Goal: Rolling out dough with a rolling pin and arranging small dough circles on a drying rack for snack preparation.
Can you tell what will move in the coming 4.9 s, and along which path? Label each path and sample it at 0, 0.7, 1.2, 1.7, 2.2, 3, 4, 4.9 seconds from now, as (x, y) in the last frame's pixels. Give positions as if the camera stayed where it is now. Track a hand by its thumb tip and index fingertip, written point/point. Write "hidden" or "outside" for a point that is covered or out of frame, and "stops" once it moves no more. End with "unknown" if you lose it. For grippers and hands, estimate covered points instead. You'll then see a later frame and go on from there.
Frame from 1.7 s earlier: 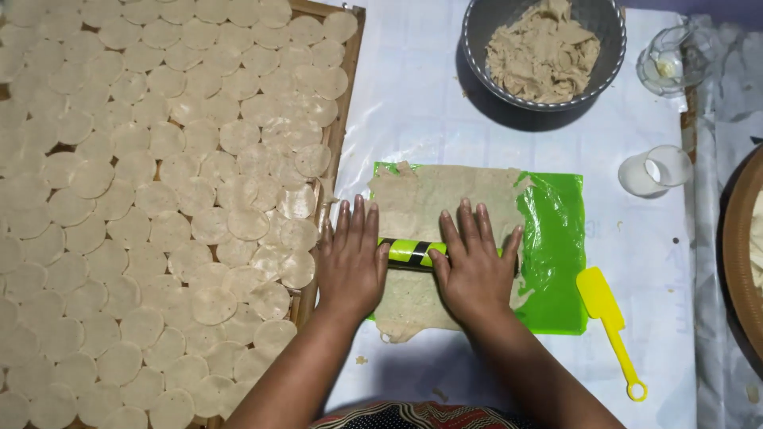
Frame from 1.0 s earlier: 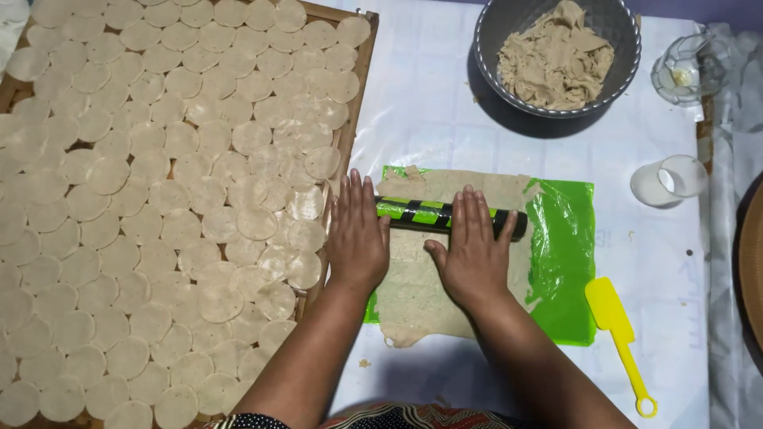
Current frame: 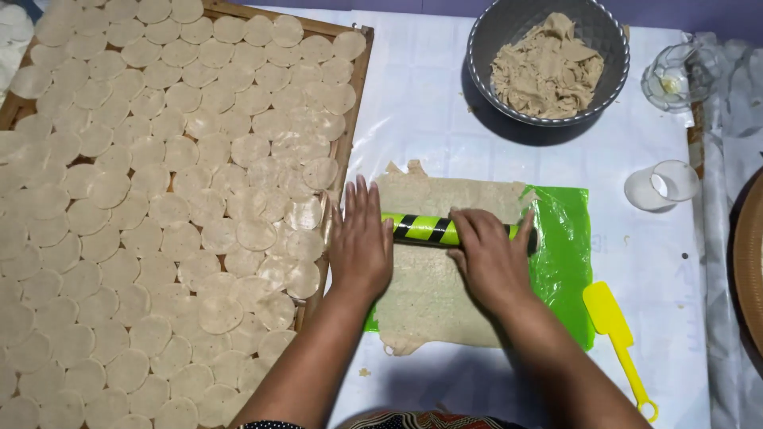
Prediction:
green and black striped rolling pin: (444, 232) (446, 182) (440, 259) (439, 306) (450, 363) (350, 297) (345, 290) (348, 285)
yellow plastic spatula: (618, 334) (618, 334) (618, 334) (618, 334) (618, 334) (449, 390) (473, 196) (443, 154)
left hand: (389, 221)/(372, 185) (371, 106)/(356, 78) (394, 180)/(365, 143) (397, 279)/(390, 240) (403, 374)/(399, 335) (348, 352)/(322, 317) (347, 350)/(324, 312) (348, 346)/(328, 311)
right hand: (448, 254)/(453, 214) (440, 205)/(456, 177) (453, 261)/(461, 232) (456, 289)/(459, 255) (584, 347)/(586, 321) (448, 360)/(446, 363) (484, 194)/(483, 190) (449, 157)/(454, 150)

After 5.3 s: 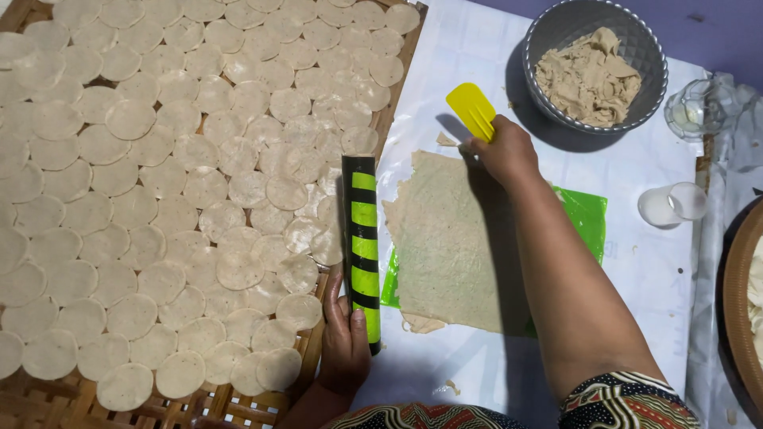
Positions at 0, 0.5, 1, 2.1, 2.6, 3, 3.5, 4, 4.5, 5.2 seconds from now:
green and black striped rolling pin: (362, 250) (363, 249) (358, 248) (350, 254) (348, 251) (349, 253) (349, 257) (478, 333) (444, 291) (445, 283)
yellow plastic spatula: (484, 129) (453, 175) (416, 245) (440, 288) (429, 297) (412, 239) (549, 258) (593, 300) stops
left hand: (357, 313)/(339, 273) (358, 313)/(339, 275) (353, 312)/(334, 275) (346, 314)/(328, 278) (345, 312)/(327, 276) (346, 313)/(328, 277) (375, 325)/(339, 285) (420, 353)/(434, 310) (387, 249)/(387, 214) (395, 227)/(379, 188)
right hand: (473, 145)/(488, 137) (439, 194)/(448, 178) (391, 270)/(418, 253) (420, 322)/(431, 315) (422, 328)/(432, 321) (399, 268)/(418, 256) (540, 274)/(543, 283) (475, 332)/(462, 304) (430, 292)/(444, 255) (446, 251)/(458, 225)

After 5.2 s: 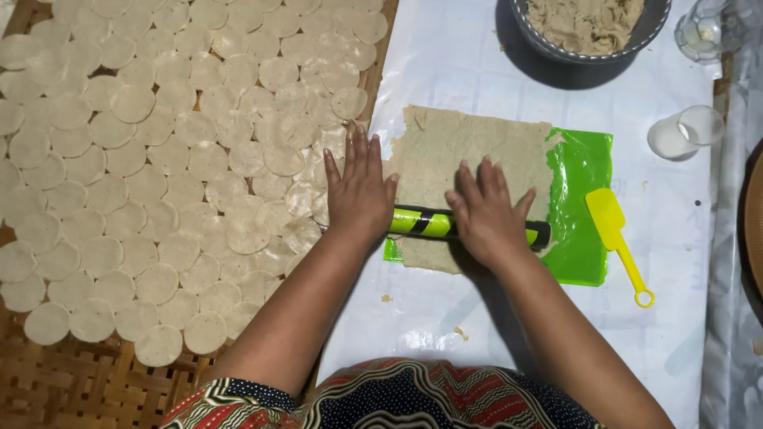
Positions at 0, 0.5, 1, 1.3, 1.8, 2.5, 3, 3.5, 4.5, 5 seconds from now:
green and black striped rolling pin: (448, 225) (442, 248) (451, 241) (451, 216) (449, 213) (454, 161) (455, 126) (447, 197) (445, 246) (434, 223)
left hand: (393, 173)/(375, 137) (385, 217)/(368, 179) (384, 248)/(380, 210) (405, 178)/(394, 146) (402, 166)/(395, 132) (419, 143)/(404, 108) (431, 50)/(409, 34) (435, 101)/(399, 65) (434, 300)/(424, 256) (446, 290)/(444, 255)
right hand: (447, 193)/(460, 169) (452, 231)/(457, 202) (464, 272)/(459, 233) (447, 206)/(468, 172) (451, 184)/(467, 150) (452, 156)/(463, 127) (468, 76)/(491, 87) (468, 215)/(477, 180) (485, 303)/(508, 265) (619, 285)/(633, 259)

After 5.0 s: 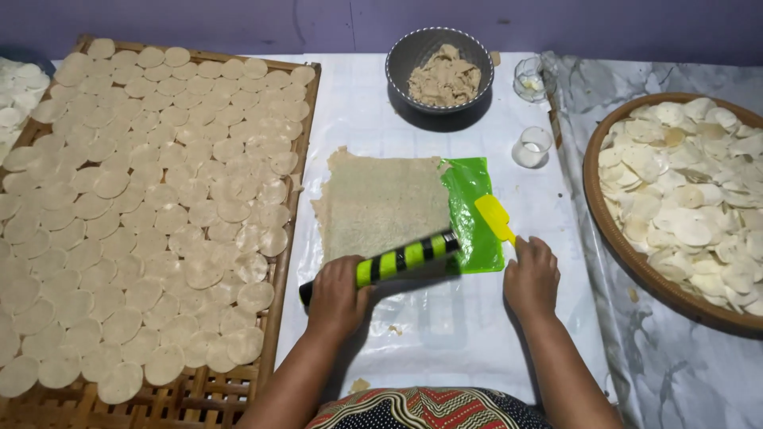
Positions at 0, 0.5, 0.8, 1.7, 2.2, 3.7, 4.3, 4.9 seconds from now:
green and black striped rolling pin: (381, 267) (334, 210) (343, 186) (322, 223) stops
yellow plastic spatula: (504, 231) (513, 217) (487, 106) (434, 64) (423, 69) (462, 214) (510, 232) (539, 269)
gray bowl of dough: (439, 72) (439, 72) (439, 72) (417, 49) (418, 48) (423, 59) stops
small lump of dough: hidden hidden hidden hidden hidden (438, 190) (459, 198) (469, 189)
left hand: (371, 290)/(362, 260) (354, 221)/(334, 209) (376, 166)/(352, 146) (397, 79)/(373, 70) (400, 76)/(375, 68) (423, 198)/(424, 183) (430, 198)/(428, 188) (478, 211)/(482, 184)
right hand: (512, 263)/(516, 240) (521, 229)/(529, 227) (494, 111)/(498, 115) (433, 67)/(452, 67) (416, 75)/(434, 77) (481, 237)/(474, 204) (515, 246)/(513, 224) (551, 287)/(549, 253)

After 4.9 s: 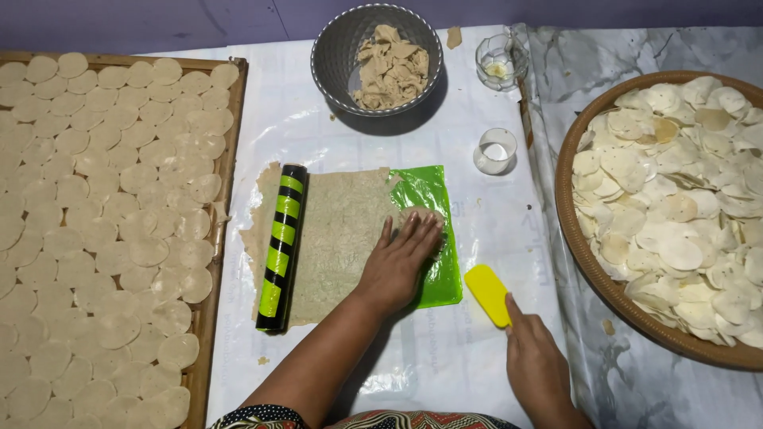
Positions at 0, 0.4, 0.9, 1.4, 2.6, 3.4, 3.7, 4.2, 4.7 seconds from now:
green and black striped rolling pin: (283, 245) (279, 235) (397, 216) (397, 223) (400, 223) (398, 232) (407, 246) (418, 267) (417, 241)
yellow plastic spatula: (501, 312) (487, 339) (479, 336) stops
small lump of dough: (422, 224) (404, 241) stops
left hand: (428, 256)/(434, 222) (291, 261)/(261, 248) (378, 248)/(386, 214) (375, 190)/(374, 178) (366, 161)/(348, 136) (358, 189)/(346, 160) (385, 259)/(367, 218) (379, 302)/(373, 256) (370, 210)/(367, 178)
right hand: (513, 335)/(512, 296) (491, 361)/(497, 326) (433, 207)/(448, 211) (433, 188)/(443, 202) (423, 161)/(425, 143) (406, 190)/(420, 158) (408, 258)/(423, 222) (425, 299)/(453, 256) (419, 208)/(435, 183)

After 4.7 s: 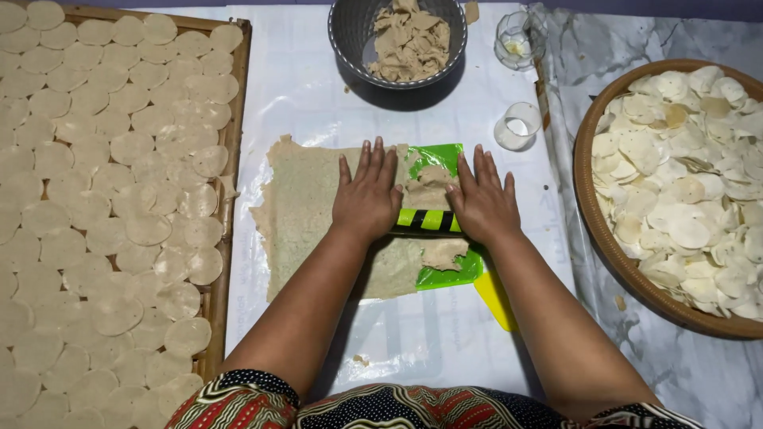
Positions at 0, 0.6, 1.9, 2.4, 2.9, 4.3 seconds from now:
green and black striped rolling pin: (422, 220) (419, 259) (415, 211) (422, 231) (422, 276) (423, 257)
left hand: (400, 183)/(394, 151) (398, 265)/(388, 228) (384, 194)/(374, 162) (391, 177)/(362, 145) (393, 274)/(383, 237) (404, 250)/(393, 215)
right hand: (449, 182)/(461, 157) (449, 264)/(469, 224) (438, 196)/(457, 164) (452, 172)/(464, 143) (452, 269)/(471, 230) (451, 256)/(458, 222)

